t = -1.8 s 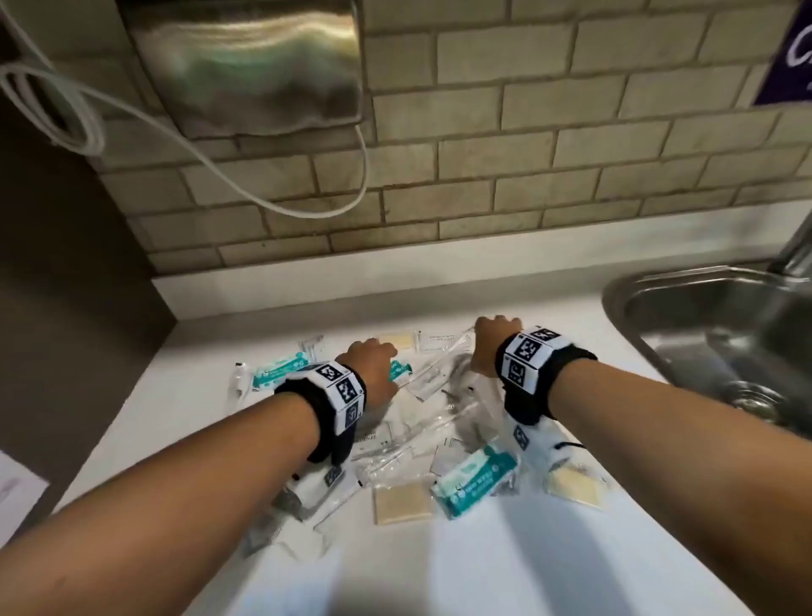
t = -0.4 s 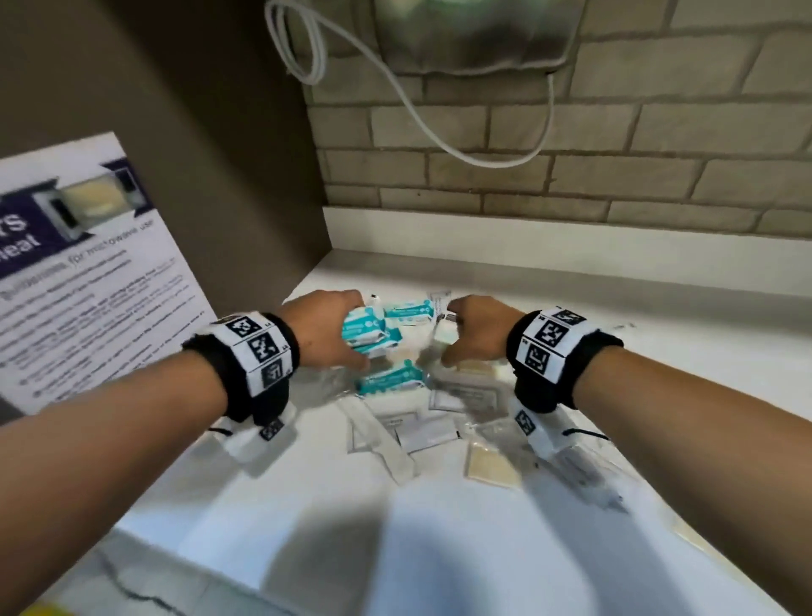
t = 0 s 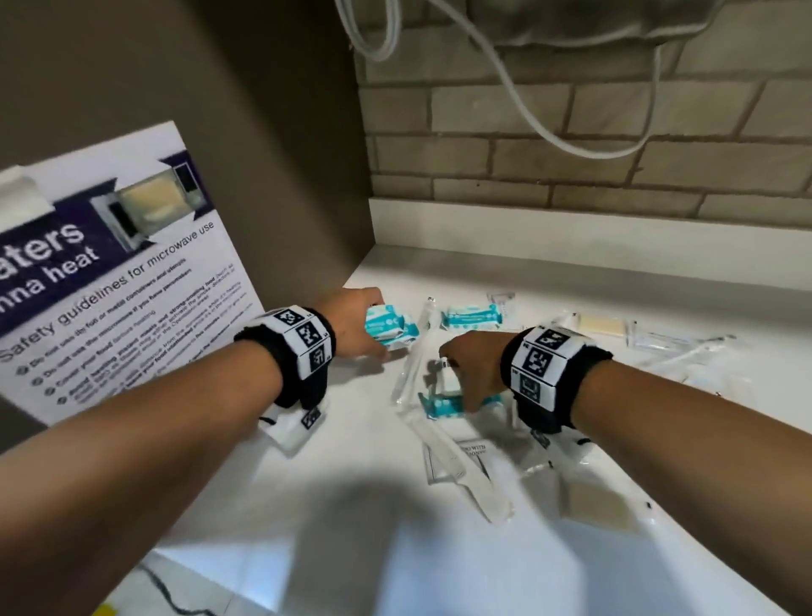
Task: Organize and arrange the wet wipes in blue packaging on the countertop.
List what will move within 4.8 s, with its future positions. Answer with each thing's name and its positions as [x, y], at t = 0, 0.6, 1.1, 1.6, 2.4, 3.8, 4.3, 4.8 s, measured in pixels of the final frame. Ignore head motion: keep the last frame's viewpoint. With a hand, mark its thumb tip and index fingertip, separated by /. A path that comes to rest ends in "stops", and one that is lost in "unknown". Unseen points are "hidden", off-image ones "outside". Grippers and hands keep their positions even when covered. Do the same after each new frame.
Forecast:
blue wet wipe packet: [382, 321] [368, 348] [338, 358] stops
blue wet wipe packet: [400, 335] hidden hidden hidden [379, 346] [347, 361] stops
blue wet wipe packet: [471, 316] [471, 316] [471, 316] [485, 316] [381, 325] [356, 341] stops
blue wet wipe packet: [454, 405] [405, 315] [443, 272] [470, 268] [377, 281] [361, 316] stops
blue wet wipe packet: [445, 378] [427, 303] [469, 263] [499, 267] [396, 266] [386, 269] [373, 269] [383, 307]
left hand: [389, 356]/[379, 321] [372, 382]/[383, 349] [407, 350]/[426, 324] [485, 320]/[482, 299] [395, 360]/[390, 319] [367, 248]/[369, 254] [354, 236]/[356, 255] [359, 293]/[361, 297]
right hand: [466, 410]/[457, 378] [429, 333]/[442, 313] [463, 291]/[476, 270] [493, 301]/[503, 270] [395, 295]/[403, 268] [381, 272]/[366, 266] [355, 362]/[367, 315] [358, 363]/[371, 326]

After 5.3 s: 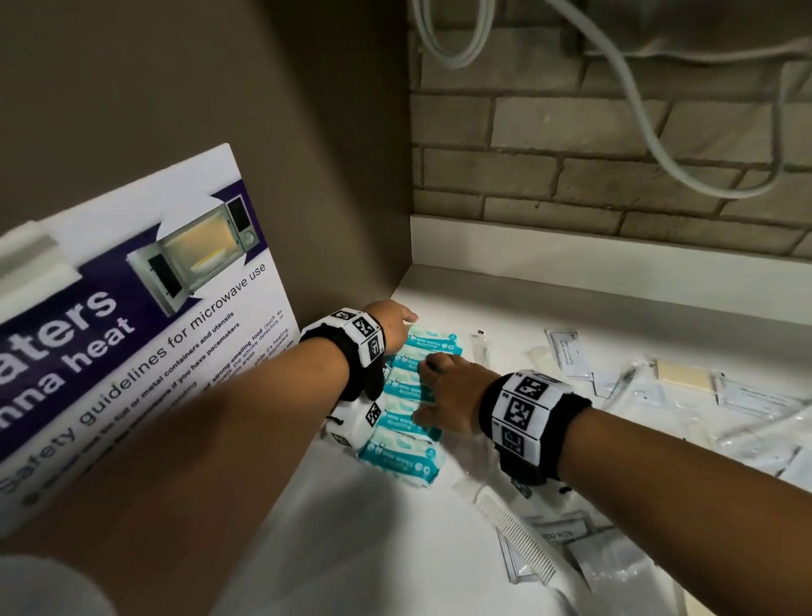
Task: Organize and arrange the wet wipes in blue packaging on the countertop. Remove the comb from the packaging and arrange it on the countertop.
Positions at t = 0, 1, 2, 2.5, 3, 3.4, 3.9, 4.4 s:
blue wet wipe packet: [433, 342] [406, 345] [426, 346] stops
wrapped white toothbrush: hidden hidden hidden hidden hidden hidden [496, 446] [573, 354]
left hand: [395, 328]/[411, 318] [398, 385]/[381, 353] [401, 452]/[360, 419] [393, 449]/[356, 420] [393, 445]/[361, 413] [423, 375]/[401, 374] [508, 382]/[491, 378] [538, 378]/[528, 375]
right hand: [408, 413]/[418, 373] [414, 351]/[408, 338] [399, 410]/[388, 391] [393, 411]/[389, 394] [391, 414]/[390, 395] [443, 371]/[446, 371] [552, 405]/[571, 401] [588, 335]/[593, 346]

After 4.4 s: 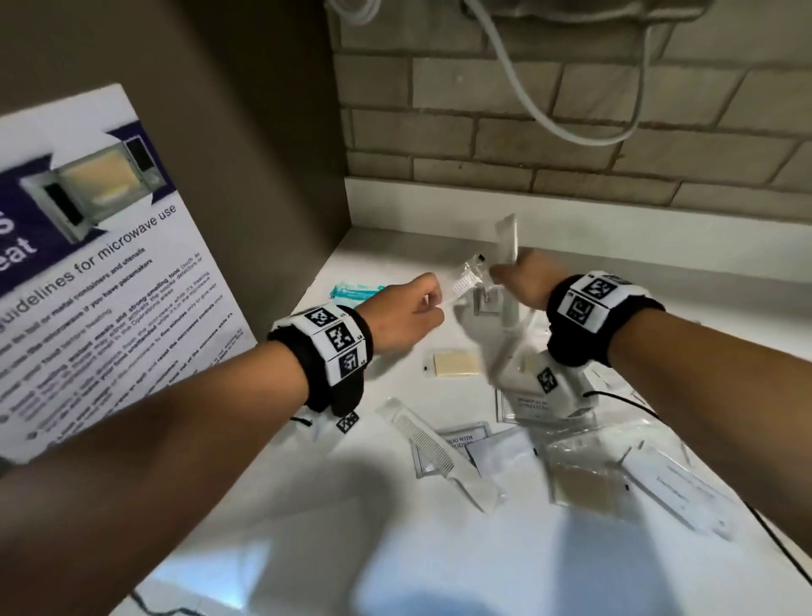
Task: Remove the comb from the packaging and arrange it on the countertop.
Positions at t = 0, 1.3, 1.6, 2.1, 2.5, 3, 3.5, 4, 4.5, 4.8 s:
white comb in clear wrapper: [440, 453] hidden hidden hidden hidden hidden hidden hidden hidden [572, 290]
white comb in clear wrapper: [507, 264] [701, 334] [718, 350] hidden hidden hidden [742, 323] [746, 307] [704, 377] [683, 303]
white comb in clear wrapper: hidden hidden hidden hidden hidden hidden [657, 297] [701, 267] [667, 282] [601, 276]
wrapped white toothbrush: [463, 282] [563, 324] [566, 327] [571, 331] [571, 331] hidden hidden hidden hidden hidden
left hand: [441, 309]/[433, 307] [583, 322]/[564, 320] [602, 338]/[578, 331] [685, 425]/[640, 411] unknown
right hand: [490, 274]/[496, 284] [681, 345]/[694, 349] [700, 362]/[706, 367] [691, 441]/[711, 435] [677, 405]/[709, 419] [652, 425]/[653, 418] [721, 356]/[733, 350] [728, 333]/[729, 338] [707, 431]/[704, 410] [669, 336]/[684, 341]

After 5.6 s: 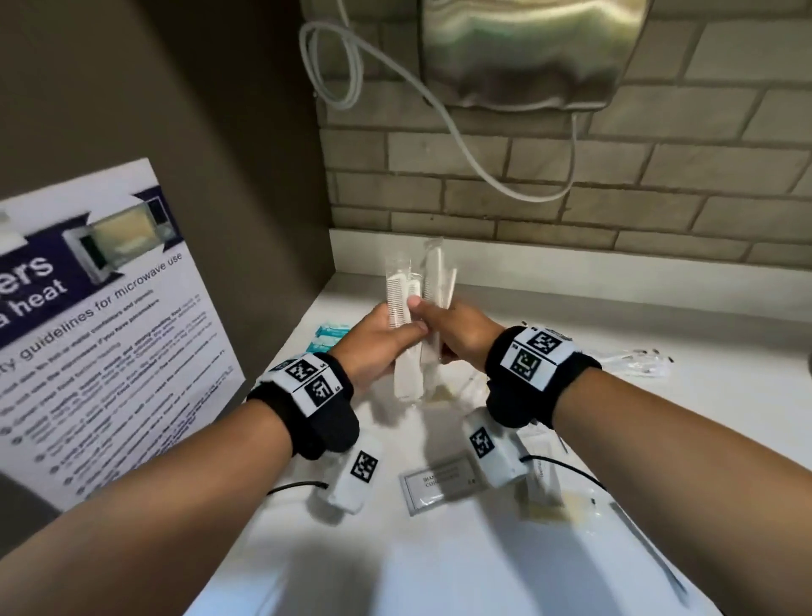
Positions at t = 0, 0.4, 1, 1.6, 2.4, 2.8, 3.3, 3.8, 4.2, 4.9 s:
white comb in clear wrapper: [402, 324] [374, 312] [372, 326] [396, 326] [451, 361] [446, 370] [447, 390] [418, 386] [435, 390] [404, 353]
white comb in clear wrapper: [434, 305] [385, 309] [382, 334] [407, 323] [473, 374] [467, 368] [473, 391] [450, 386] [450, 386] [431, 356]
white comb in clear wrapper: [448, 290] [415, 315] [407, 334] [429, 334] [486, 375] [477, 392] [488, 395] [460, 402] [486, 395] hidden
white shampoo sachet: [441, 484] [441, 484] [466, 412] [498, 431] hidden hidden hidden hidden hidden hidden
left hand: [424, 328]/[429, 311] [402, 328]/[384, 313] [390, 337]/[374, 331] [411, 336]/[392, 331] [465, 377]/[447, 365] [464, 380]/[438, 357] [465, 403]/[449, 393] [439, 408]/[421, 389] [460, 391]/[444, 387] [414, 361]/[395, 363]
right hand: [409, 298]/[409, 328] [388, 356]/[434, 354] [443, 414]/[448, 383] [441, 373]/[455, 353] [545, 438]/[531, 399] [489, 379]/[491, 352] [491, 394]/[495, 389] [458, 419]/[463, 396] [488, 423]/[483, 391] [423, 381]/[443, 365]

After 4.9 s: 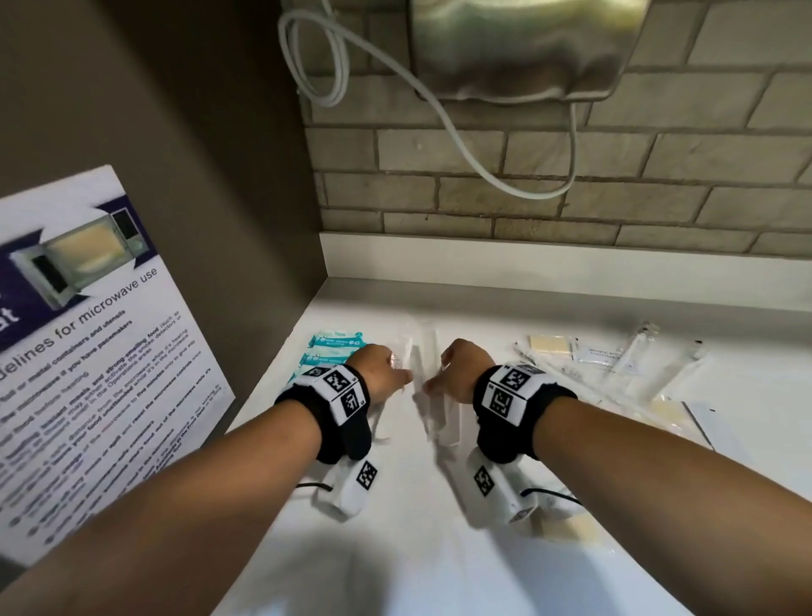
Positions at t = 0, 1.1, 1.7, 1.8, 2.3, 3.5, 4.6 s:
white comb in clear wrapper: [401, 362] [384, 371] [387, 365] stops
white comb in clear wrapper: [430, 368] [403, 383] [404, 381] [405, 381] [414, 370] stops
white comb in clear wrapper: hidden [458, 375] [458, 375] [458, 375] [456, 417] [436, 366] [444, 374]
white comb in clear wrapper: hidden [488, 378] [488, 378] [488, 378] hidden [457, 385] [463, 374]
white comb in clear wrapper: hidden [514, 381] [514, 381] [514, 381] hidden hidden [486, 383]
left hand: [412, 369]/[392, 372] [392, 420]/[379, 406] [389, 416]/[379, 402] [388, 416]/[379, 403] [405, 402]/[401, 395] [456, 426]/[451, 395] [468, 429]/[466, 391]
right hand: [422, 390]/[442, 372] [405, 422]/[412, 409] [409, 421]/[415, 412] [409, 422]/[414, 413] [450, 404]/[456, 395] [467, 409]/[466, 373] [490, 428]/[493, 416]

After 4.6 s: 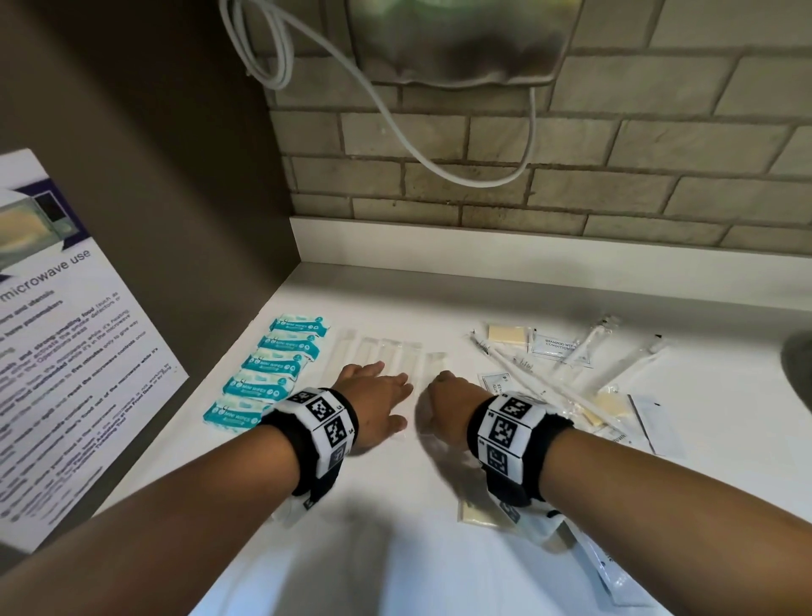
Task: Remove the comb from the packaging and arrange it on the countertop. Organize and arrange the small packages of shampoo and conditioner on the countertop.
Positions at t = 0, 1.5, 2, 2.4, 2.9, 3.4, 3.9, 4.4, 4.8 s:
white comb in clear wrapper: [433, 371] [433, 367] [433, 367] [433, 367] [433, 367] [433, 367] [431, 412] [439, 397] [446, 384]
left hand: [408, 415]/[414, 378] [378, 407]/[384, 384] [347, 380]/[356, 362] [330, 396]/[335, 372] [329, 397]/[335, 373] [330, 398]/[335, 375] [377, 368]/[385, 340] [535, 409]/[493, 396] [522, 420]/[501, 402]
right hand: [429, 414]/[437, 403] [397, 416]/[402, 400] [364, 405]/[371, 378] [347, 400]/[352, 379] [343, 398]/[351, 383] [344, 398]/[350, 381] [414, 382]/[425, 384] [551, 458]/[556, 442] [573, 468]/[562, 441]

